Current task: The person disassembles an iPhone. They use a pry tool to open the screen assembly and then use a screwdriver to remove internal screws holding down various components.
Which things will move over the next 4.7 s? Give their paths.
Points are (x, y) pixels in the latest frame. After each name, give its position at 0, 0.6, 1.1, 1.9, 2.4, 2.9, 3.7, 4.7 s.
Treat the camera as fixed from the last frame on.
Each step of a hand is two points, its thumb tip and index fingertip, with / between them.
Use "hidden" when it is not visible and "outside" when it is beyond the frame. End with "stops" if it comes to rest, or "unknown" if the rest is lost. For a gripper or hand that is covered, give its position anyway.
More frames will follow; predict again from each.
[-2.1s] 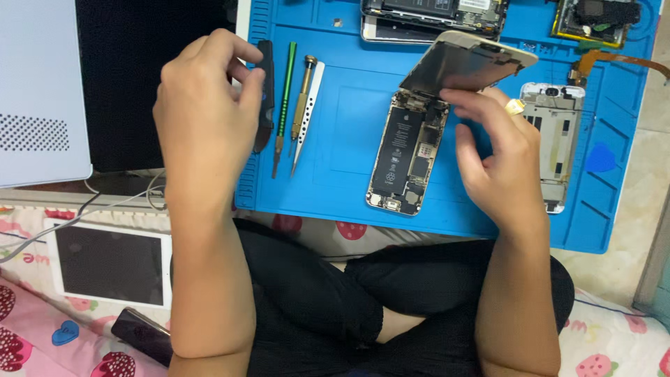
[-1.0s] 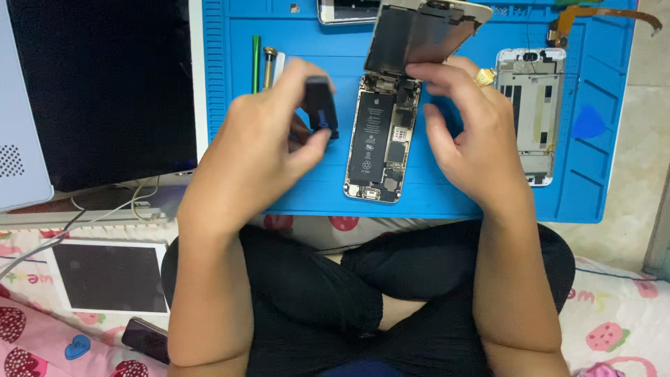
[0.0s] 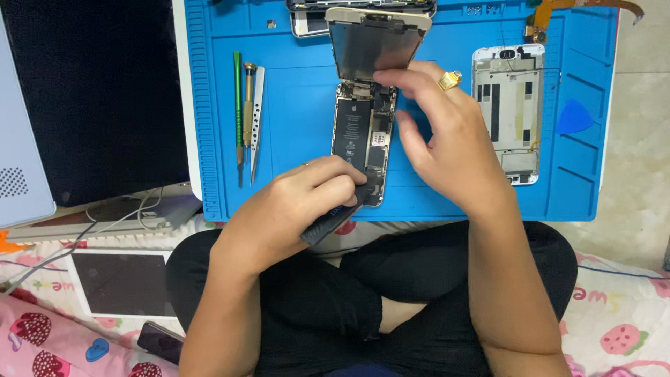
black iFixit pry tool: (340, 213) (335, 217) (341, 237) (329, 174) (348, 162) (351, 164) (347, 155) (353, 160)
left hand: (344, 207)/(341, 209) (351, 207)/(341, 209) (350, 207)/(354, 210) (347, 168)/(342, 161) (351, 153)/(347, 153) (344, 156)/(347, 158) (353, 138)/(346, 144) (355, 148)/(356, 144)
right hand: (402, 111)/(378, 77) (404, 109)/(378, 76) (403, 108)/(377, 77) (411, 101)/(380, 75) (413, 104)/(379, 74) (417, 105)/(378, 75) (412, 92)/(374, 77) (412, 93)/(375, 78)

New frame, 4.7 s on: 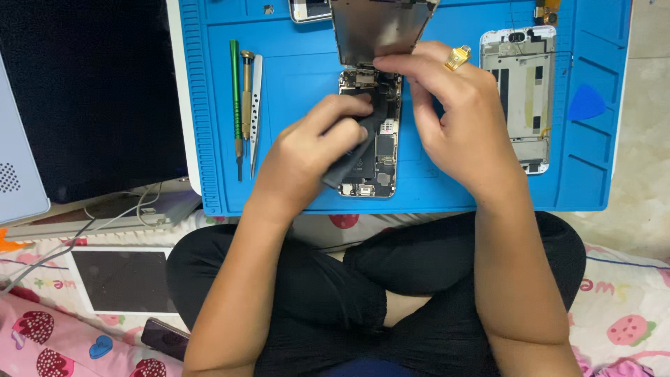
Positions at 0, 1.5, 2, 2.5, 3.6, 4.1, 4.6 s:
black iFixit pry tool: (356, 150) (360, 140) (354, 138) (354, 147) (347, 126) (351, 125) (337, 122)
iPhone screen assembly with metal back plate: (381, 23) (381, 27) (382, 27) (382, 26) (395, 29) (395, 29) (402, 24)
left hand: (358, 137)/(359, 133) (348, 135)/(353, 144) (361, 122)/(354, 129) (360, 128)/(357, 136) (374, 132)/(359, 108) (377, 133)/(356, 108) (363, 121)/(345, 99)
right hand: (418, 78)/(378, 63) (416, 72)/(379, 61) (415, 71)/(379, 59) (405, 67)/(384, 54) (416, 69)/(395, 47) (415, 67)/(394, 50) (423, 59)/(403, 41)

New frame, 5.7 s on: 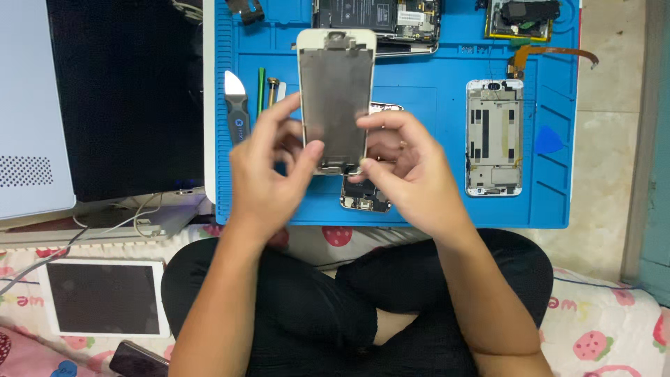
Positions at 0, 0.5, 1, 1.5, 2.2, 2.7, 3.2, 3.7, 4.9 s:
open iPhone body: (371, 162) (371, 162) (373, 152) (362, 153) (361, 177) (359, 181) (351, 150) (359, 150) (370, 169)
iPhone screen assembly with metal back plate: (335, 102) (411, 117) (488, 74) (435, 101) (409, 102) (414, 105) (396, 98) (398, 83) (400, 83)
black iPhone battery: (373, 169) (373, 169) (358, 143) (359, 141) (361, 167) (360, 169) (342, 144) (348, 145) (365, 163)
left hand: (317, 142)/(301, 98) (366, 169)/(367, 154) (393, 177)/(376, 112) (361, 185)/(355, 112) (349, 211)/(362, 147) (341, 209)/(367, 151) (360, 191)/(338, 118) (328, 159)/(338, 113) (338, 152)/(351, 133)
right hand: (360, 160)/(359, 127) (358, 163)/(404, 73) (460, 119)/(533, 37) (432, 135)/(467, 55) (407, 134)/(419, 71) (413, 138)/(424, 74) (411, 127)/(388, 83) (409, 104)/(399, 90) (380, 182)/(370, 135)

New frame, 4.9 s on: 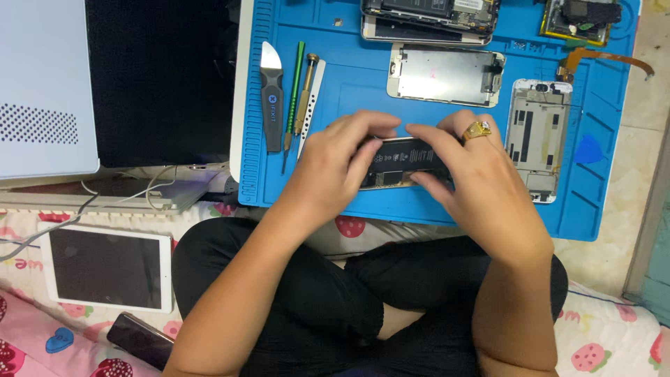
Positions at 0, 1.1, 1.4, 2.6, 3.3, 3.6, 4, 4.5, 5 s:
black iFixit pry tool: (272, 97) (281, 67) (348, 47) (386, 104) (371, 92) (280, 43) (267, 101) stops
black iPhone battery: (403, 156) (400, 152) (399, 154) (399, 151) (402, 156) (402, 159) (430, 136) (420, 137) (394, 120)
left hand: (378, 142)/(394, 123) (292, 58)/(288, 55) (365, 49)/(349, 32) (390, 122)/(380, 90) (379, 97)/(360, 29) (289, 69)/(283, 43) (274, 100)/(257, 72) (393, 176)/(402, 134) (378, 134)/(388, 116)
right hand: (413, 177)/(411, 127) (420, 195)/(431, 131) (420, 196)/(425, 133) (408, 173)/(420, 133) (411, 166)/(427, 142) (418, 156)/(423, 151) (449, 129)/(452, 125) (439, 129)/(439, 125) (439, 133)/(442, 114)

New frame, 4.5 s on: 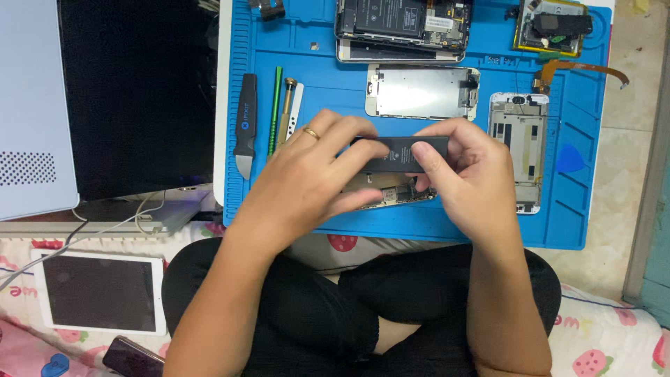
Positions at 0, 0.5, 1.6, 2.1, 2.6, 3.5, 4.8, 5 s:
black iPhone battery: (398, 154) (369, 141) (258, 50) (266, 54) (274, 62) (399, 93) (420, 90) (420, 90)
left hand: (374, 194)/(378, 153) (355, 154)/(362, 137) (254, 75)/(262, 56) (261, 76)/(270, 51) (268, 83)/(276, 61) (388, 109)/(396, 92) (265, 94)/(281, 87) (266, 100)/(277, 96)

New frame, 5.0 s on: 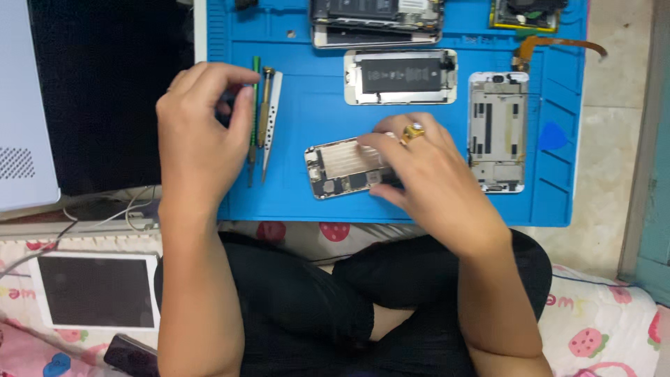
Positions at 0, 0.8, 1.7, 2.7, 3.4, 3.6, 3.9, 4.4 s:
open iPhone body: (356, 165) (372, 161) stops
gold precision screwdriver: (263, 112) (265, 99) (308, 102) (330, 110) (326, 108) (323, 104) (320, 105) (310, 101)
left hand: (245, 88)/(256, 84) (267, 96)/(254, 99) (332, 120)/(317, 70) (342, 116)/(347, 83) (335, 118)/(354, 72) (331, 117)/(346, 69) (328, 114)/(341, 70) (331, 111)/(320, 61)
right hand: (373, 190)/(364, 146) (389, 188)/(379, 139) (368, 188)/(366, 133) stops

